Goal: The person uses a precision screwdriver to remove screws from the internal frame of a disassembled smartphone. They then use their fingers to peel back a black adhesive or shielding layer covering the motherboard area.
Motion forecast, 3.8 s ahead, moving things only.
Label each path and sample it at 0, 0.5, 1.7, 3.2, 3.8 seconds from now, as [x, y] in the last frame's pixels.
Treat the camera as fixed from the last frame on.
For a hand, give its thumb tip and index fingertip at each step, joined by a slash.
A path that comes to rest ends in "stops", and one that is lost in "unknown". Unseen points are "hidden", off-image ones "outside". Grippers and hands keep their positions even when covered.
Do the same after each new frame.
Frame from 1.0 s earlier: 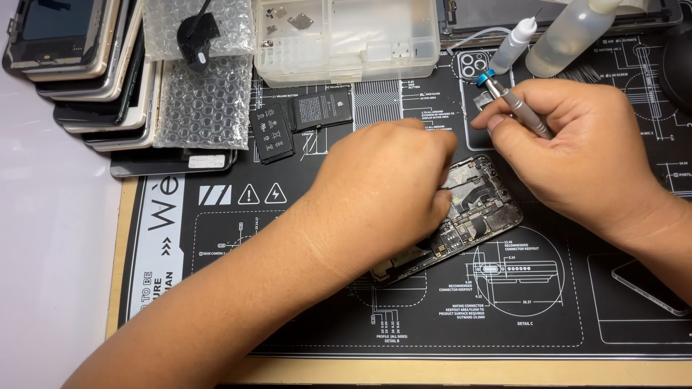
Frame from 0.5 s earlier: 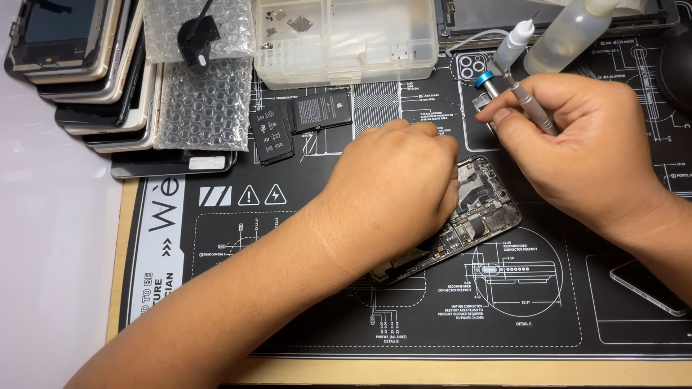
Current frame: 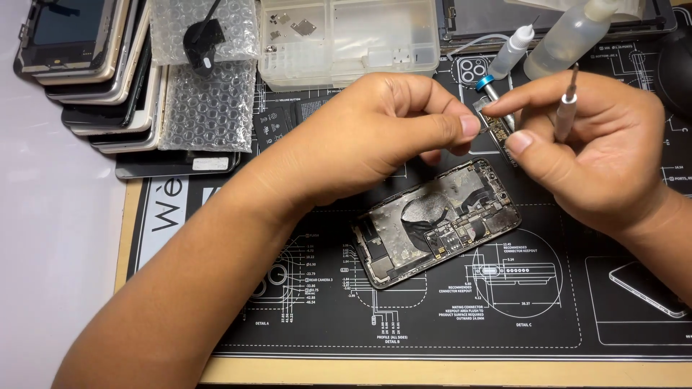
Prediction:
silver precision screwdriver: [567, 110] [547, 119] [554, 105] [497, 141] [506, 132]
left hand: [476, 127]/[466, 139] [467, 127]/[453, 150] [435, 165]/[436, 180] [443, 168]/[435, 174] [452, 174]/[442, 169]
right hand: [509, 134]/[496, 108] [493, 129]/[487, 124] [518, 96]/[502, 113] [495, 172]/[474, 167] [496, 161]/[484, 164]

